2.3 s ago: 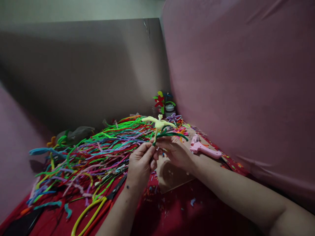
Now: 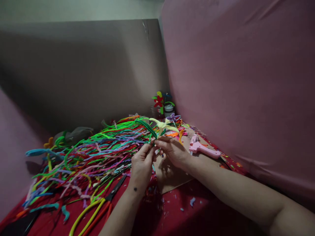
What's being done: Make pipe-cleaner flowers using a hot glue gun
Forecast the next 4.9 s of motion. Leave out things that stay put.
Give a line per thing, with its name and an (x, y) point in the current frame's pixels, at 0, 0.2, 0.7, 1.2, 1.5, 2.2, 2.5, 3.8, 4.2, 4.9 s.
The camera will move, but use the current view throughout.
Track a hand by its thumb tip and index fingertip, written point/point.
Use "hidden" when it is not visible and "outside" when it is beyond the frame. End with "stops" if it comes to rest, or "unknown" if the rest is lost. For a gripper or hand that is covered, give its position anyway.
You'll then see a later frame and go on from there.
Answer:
pale yellow pipe-cleaner flower with green leaves: (159, 130) (160, 130) (161, 128) (158, 129) (158, 128) (156, 128) (156, 128) (143, 136) (141, 136) (144, 133)
left hand: (157, 149)/(156, 155) (158, 147)/(158, 152) (159, 151)/(161, 148) (156, 146)/(155, 153) (155, 147)/(156, 151) (157, 147)/(157, 153) (157, 146)/(157, 152) (146, 151)/(145, 151) (146, 151)/(147, 152) (144, 153)/(146, 154)
right hand: (156, 142)/(152, 144) (157, 142)/(153, 143) (159, 141)/(157, 143) (156, 145)/(154, 142) (157, 145)/(154, 142) (156, 143)/(150, 143) (156, 142)/(150, 143) (140, 148)/(145, 152) (141, 153)/(142, 152) (140, 149)/(143, 154)

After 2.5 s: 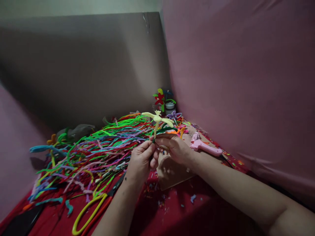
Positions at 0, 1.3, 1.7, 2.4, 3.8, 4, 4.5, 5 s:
pale yellow pipe-cleaner flower with green leaves: (157, 125) (143, 133) (142, 134) (144, 131) (147, 131) (147, 130) (145, 129) (145, 132)
left hand: (158, 144)/(158, 150) (147, 149)/(146, 148) (147, 149)/(148, 149) (145, 151)/(146, 151) (147, 151)/(147, 154) (146, 150)/(146, 154) (146, 150)/(148, 153) (138, 147)/(137, 146)
right hand: (157, 140)/(151, 140) (141, 146)/(145, 150) (141, 151)/(143, 149) (141, 147)/(143, 152) (141, 146)/(145, 144) (141, 146)/(144, 146) (141, 145)/(139, 151) (138, 147)/(138, 151)

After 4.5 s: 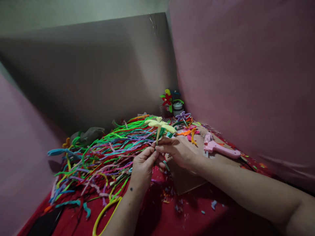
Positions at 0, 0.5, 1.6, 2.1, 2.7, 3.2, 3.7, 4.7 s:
left hand: (161, 152)/(162, 155) (153, 149)/(151, 148) (156, 153)/(158, 152) (157, 149)/(157, 151) (146, 145)/(145, 144) (160, 154)/(159, 154) (159, 151)/(157, 157) (158, 152)/(159, 154)
right hand: (157, 147)/(155, 153) (155, 150)/(154, 154) (157, 149)/(155, 150) (158, 148)/(154, 148) (158, 145)/(158, 148) (158, 148)/(157, 150) (157, 145)/(153, 148) (156, 152)/(156, 151)

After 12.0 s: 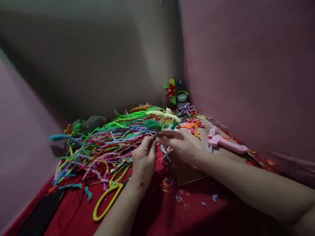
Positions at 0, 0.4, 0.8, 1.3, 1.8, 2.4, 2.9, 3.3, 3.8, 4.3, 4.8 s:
left hand: (158, 142)/(160, 144) (162, 140)/(160, 143) (161, 141)/(161, 145) (159, 141)/(161, 143) (160, 142)/(160, 144) (158, 143)/(158, 147) (160, 140)/(158, 146) (159, 140)/(160, 143) (161, 144)/(162, 146) (162, 140)/(162, 144) (165, 144)/(165, 145)
right hand: (157, 139)/(155, 142) (160, 141)/(154, 135) (159, 140)/(157, 137) (159, 136)/(158, 140) (158, 137)/(156, 139) (157, 138)/(156, 139) (159, 137)/(157, 141) (160, 140)/(155, 137) (160, 139)/(159, 138) (157, 137)/(155, 144) (160, 137)/(161, 137)

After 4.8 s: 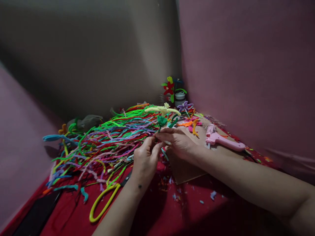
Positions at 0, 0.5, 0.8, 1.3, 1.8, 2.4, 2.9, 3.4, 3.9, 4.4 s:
pale yellow pipe-cleaner flower with green leaves: (163, 116) (157, 117) (157, 116) (161, 117) (156, 117) (160, 117) (156, 117) (159, 118) (163, 115) (162, 115)
left hand: (162, 143)/(162, 144) (157, 139)/(158, 144) (157, 139)/(157, 144) (157, 143)/(157, 142) (156, 139)/(156, 141) (157, 139)/(157, 145) (156, 141)/(158, 144) (158, 139)/(158, 145) stops
right hand: (157, 136)/(158, 136) (156, 137)/(158, 142) (156, 138)/(156, 139) (157, 138)/(157, 137) (154, 138)/(154, 139) (157, 138)/(155, 138) (154, 137)/(155, 141) (156, 139)/(153, 136) (156, 134)/(157, 141) (156, 135)/(157, 140)

